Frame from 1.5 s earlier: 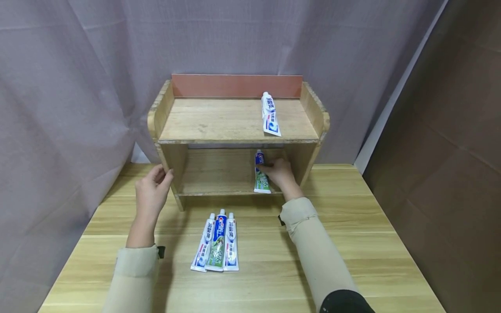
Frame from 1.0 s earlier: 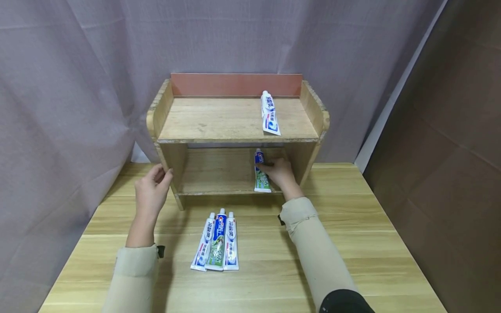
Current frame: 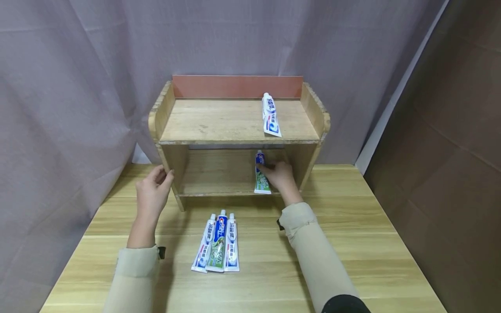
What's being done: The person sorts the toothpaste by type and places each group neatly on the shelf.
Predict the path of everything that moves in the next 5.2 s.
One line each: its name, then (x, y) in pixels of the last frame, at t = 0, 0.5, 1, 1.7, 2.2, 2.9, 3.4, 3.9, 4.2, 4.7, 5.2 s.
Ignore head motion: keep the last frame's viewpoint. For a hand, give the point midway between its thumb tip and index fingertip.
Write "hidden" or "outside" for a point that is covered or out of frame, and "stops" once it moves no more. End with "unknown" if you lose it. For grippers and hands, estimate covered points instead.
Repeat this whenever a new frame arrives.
right hand: (269, 167) (275, 166) (278, 172) (279, 175) (281, 180) (279, 189) (272, 199) (268, 203) (267, 204) (259, 210) (252, 214)

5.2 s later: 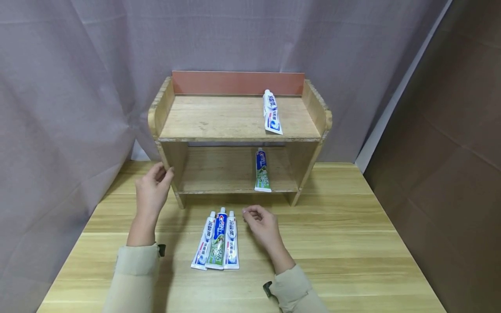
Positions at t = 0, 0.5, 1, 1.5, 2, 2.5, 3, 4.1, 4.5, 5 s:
right hand: (252, 211) (244, 216) (239, 220) (239, 224) (243, 227) (242, 231) stops

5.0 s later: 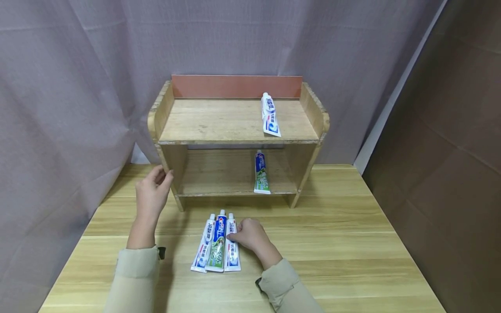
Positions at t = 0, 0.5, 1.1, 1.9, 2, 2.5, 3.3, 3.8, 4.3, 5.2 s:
white toothpaste tube with blue lettering: (232, 243) (235, 242) (235, 241) (235, 241) (235, 242) (236, 240) (237, 238) (238, 237) (238, 236) (238, 229)
right hand: (242, 237) (244, 236) (245, 235) (245, 235) (245, 235) (244, 234) (245, 232) (246, 230) (246, 228) (246, 222)

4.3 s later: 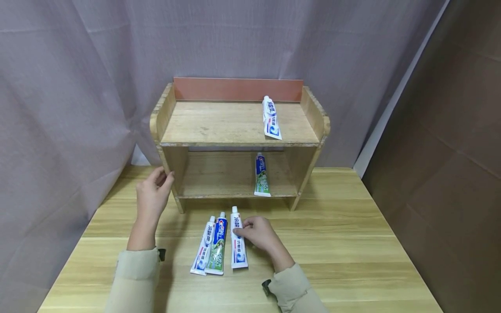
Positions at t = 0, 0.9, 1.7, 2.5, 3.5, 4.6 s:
white toothpaste tube with blue lettering: (238, 238) (238, 232) (236, 222) (236, 210) (240, 200) (238, 188)
right hand: (246, 231) (246, 224) (244, 215) (244, 205) (248, 194) (246, 182)

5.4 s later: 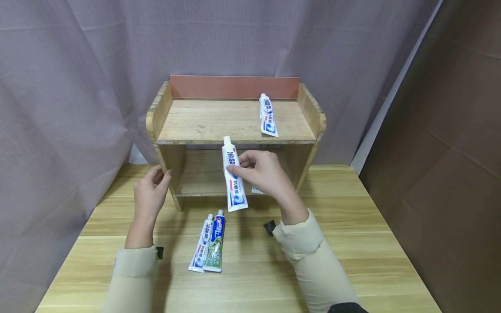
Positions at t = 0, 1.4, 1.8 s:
white toothpaste tube with blue lettering: (233, 174) (224, 129) (227, 121)
right hand: (241, 167) (231, 123) (233, 115)

